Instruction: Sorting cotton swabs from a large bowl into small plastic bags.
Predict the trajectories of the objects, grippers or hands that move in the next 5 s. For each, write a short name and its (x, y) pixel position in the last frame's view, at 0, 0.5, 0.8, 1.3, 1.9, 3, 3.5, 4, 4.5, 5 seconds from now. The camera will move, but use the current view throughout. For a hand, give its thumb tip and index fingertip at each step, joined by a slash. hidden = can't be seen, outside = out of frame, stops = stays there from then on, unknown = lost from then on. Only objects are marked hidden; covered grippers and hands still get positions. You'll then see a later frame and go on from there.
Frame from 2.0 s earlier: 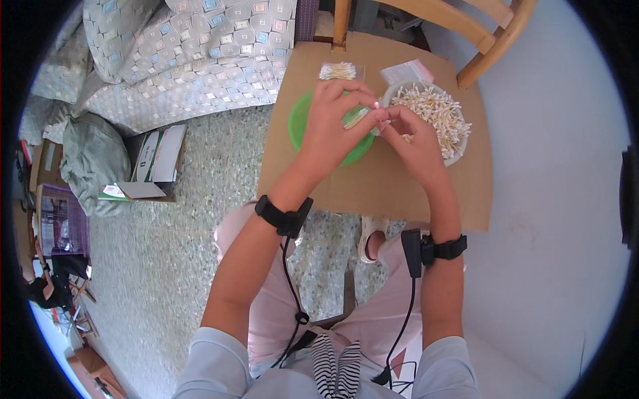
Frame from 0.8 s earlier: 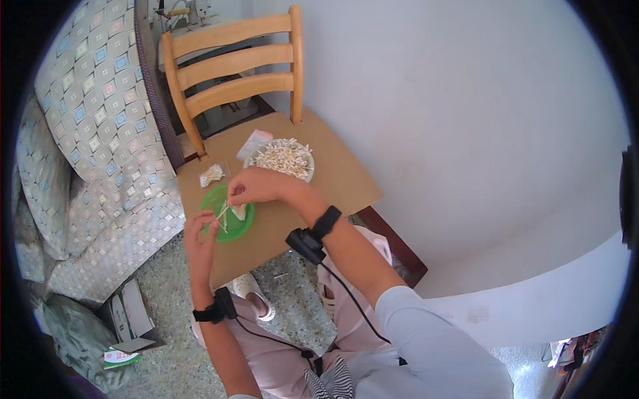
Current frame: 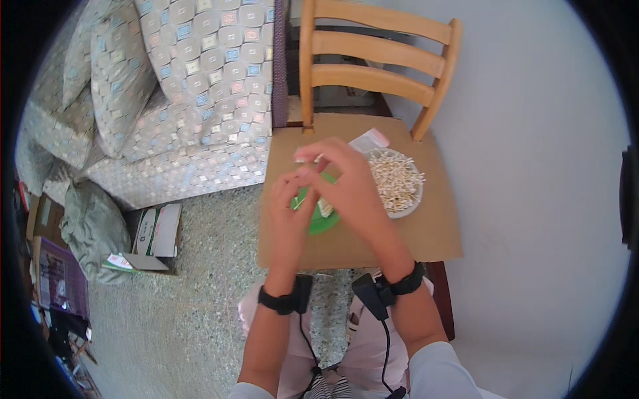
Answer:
wooden cotton swab: (303, 168) (345, 161) (328, 168) (328, 182) (319, 183) (347, 179) (353, 178) (341, 196) (351, 180) (352, 183)
left hand: (319, 190)/(313, 183) (333, 184)/(327, 180) (323, 179)/(313, 174) (323, 185)/(314, 181) (307, 181)/(302, 169) (331, 188)/(329, 181) (337, 192)/(330, 186) (338, 191)/(336, 178) (335, 187)/(332, 176) (337, 190)/(334, 183)
right hand: (302, 178)/(299, 166) (349, 154)/(348, 143) (339, 164)/(338, 156) (325, 194)/(327, 184) (330, 194)/(332, 184) (351, 184)/(352, 176) (359, 180)/(360, 174) (345, 208)/(341, 202) (366, 190)/(367, 186) (369, 189)/(371, 182)

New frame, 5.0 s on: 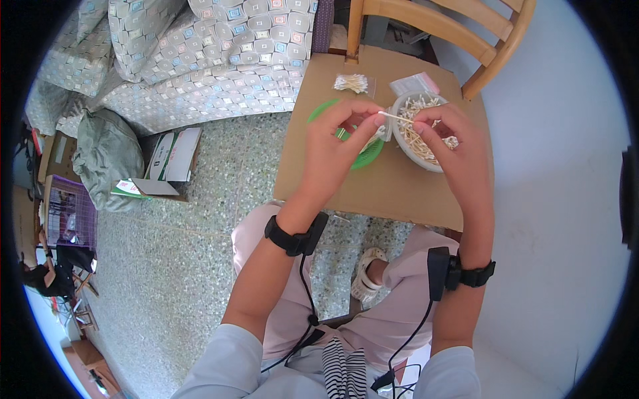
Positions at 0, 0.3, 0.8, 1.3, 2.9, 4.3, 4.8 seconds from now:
clear zip bag of cotton swabs: (376, 134) (376, 134) (383, 122) (382, 130) (379, 135) (370, 145) (370, 145)
left hand: (379, 121)/(377, 113) (381, 127)/(376, 109) (387, 137)/(377, 133) (379, 136)/(375, 133) (366, 139)/(363, 126) (380, 125)/(373, 113) (381, 126)/(377, 118)
right hand: (417, 129)/(420, 122) (421, 126)/(423, 122) (410, 135)/(414, 132) (392, 131)/(395, 122) (414, 140)/(414, 134) (381, 125)/(383, 109) (377, 143)/(381, 138)

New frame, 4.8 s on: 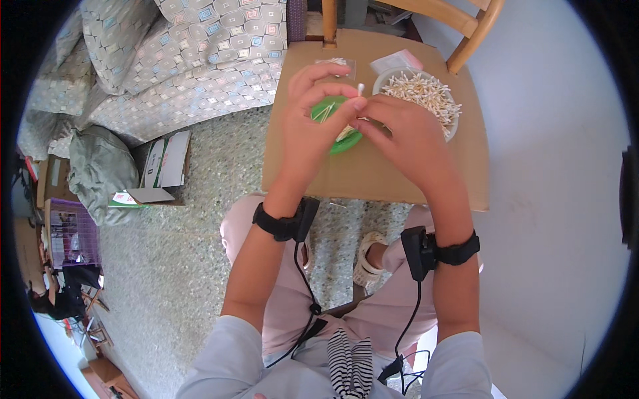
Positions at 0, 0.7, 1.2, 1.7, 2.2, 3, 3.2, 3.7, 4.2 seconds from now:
clear zip bag of cotton swabs: (346, 131) (346, 131) (346, 131) (351, 116) (359, 112) (379, 102) (380, 100) (372, 93) (371, 83)
wooden cotton swab: (359, 98) (358, 89) (400, 103) (376, 108) hidden hidden hidden hidden hidden
left hand: (360, 106)/(355, 99) (342, 99)/(338, 88) (339, 108)/(335, 96) (362, 121)/(345, 114) (358, 119)/(350, 116) (363, 113)/(358, 93) (367, 112)/(361, 85) (361, 109)/(354, 93) (365, 106)/(358, 85)
right hand: (356, 124)/(361, 118) (381, 94)/(390, 90) (417, 103)/(421, 97) (397, 106)/(400, 104) (371, 117)/(368, 109) (364, 99)/(361, 77) (365, 100)/(358, 68) (361, 105)/(362, 83) (370, 89)/(377, 68)

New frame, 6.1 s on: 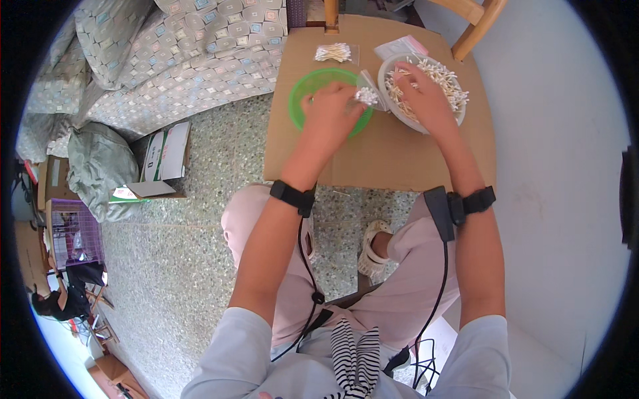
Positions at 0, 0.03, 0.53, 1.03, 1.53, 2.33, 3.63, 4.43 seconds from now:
wooden cotton swab: hidden hidden hidden hidden (384, 86) (377, 82) (386, 73) (390, 86)
left hand: (361, 109)/(351, 91) (361, 109)/(350, 92) (357, 115)/(358, 81) (354, 103)/(353, 81) (375, 106)/(378, 93) (371, 89)/(374, 79) (363, 80)/(357, 73) (368, 104)/(354, 97)
right hand: (392, 83)/(387, 71) (399, 83)/(396, 71) (403, 108)/(404, 99) (423, 88)/(425, 90) (388, 89)/(390, 85) (390, 93)/(391, 90) (399, 80)/(402, 70) (404, 85)/(403, 83)

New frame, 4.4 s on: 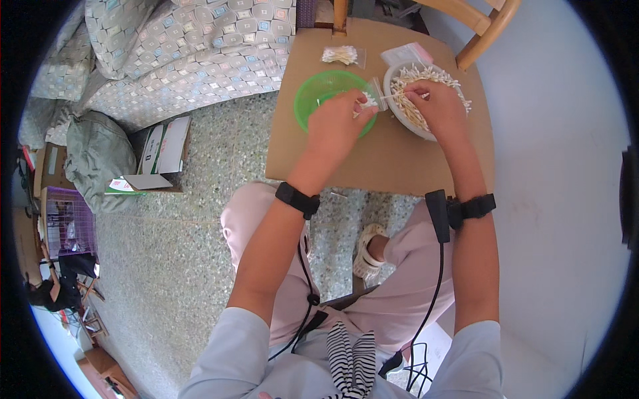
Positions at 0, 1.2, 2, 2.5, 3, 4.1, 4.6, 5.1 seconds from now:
clear zip bag of cotton swabs: (367, 101) (368, 97) (367, 109) (378, 114) (372, 108) (367, 108) stops
left hand: (374, 111)/(360, 104) (374, 99)/(365, 88) (360, 103)/(359, 94) (369, 107)/(370, 100) (369, 99)/(364, 92) (356, 96)/(357, 81) (369, 103)/(364, 89) (370, 97)/(364, 87)
right hand: (410, 94)/(409, 92) (409, 89)/(410, 87) (406, 92)/(406, 88) (385, 108)/(383, 103) (384, 103)/(380, 99) (418, 93)/(425, 91) (387, 93)/(388, 86) (397, 93)/(398, 86)

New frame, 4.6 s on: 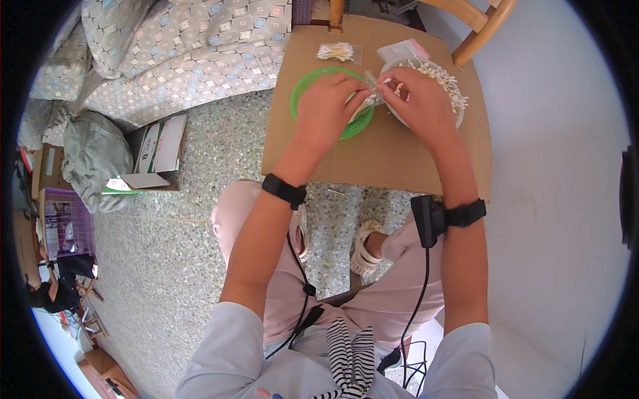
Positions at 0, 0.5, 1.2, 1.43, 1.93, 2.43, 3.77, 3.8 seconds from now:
wooden cotton swab: (377, 87) (377, 85) (388, 88) (386, 80) (388, 81) (389, 82) (396, 83) (395, 83)
right hand: (384, 88)/(386, 82) (395, 88)/(396, 82) (399, 97)/(403, 92) (407, 90)/(406, 83) (413, 84)/(412, 75) (412, 85)/(409, 71) (411, 82)/(412, 79) (410, 82)/(411, 80)

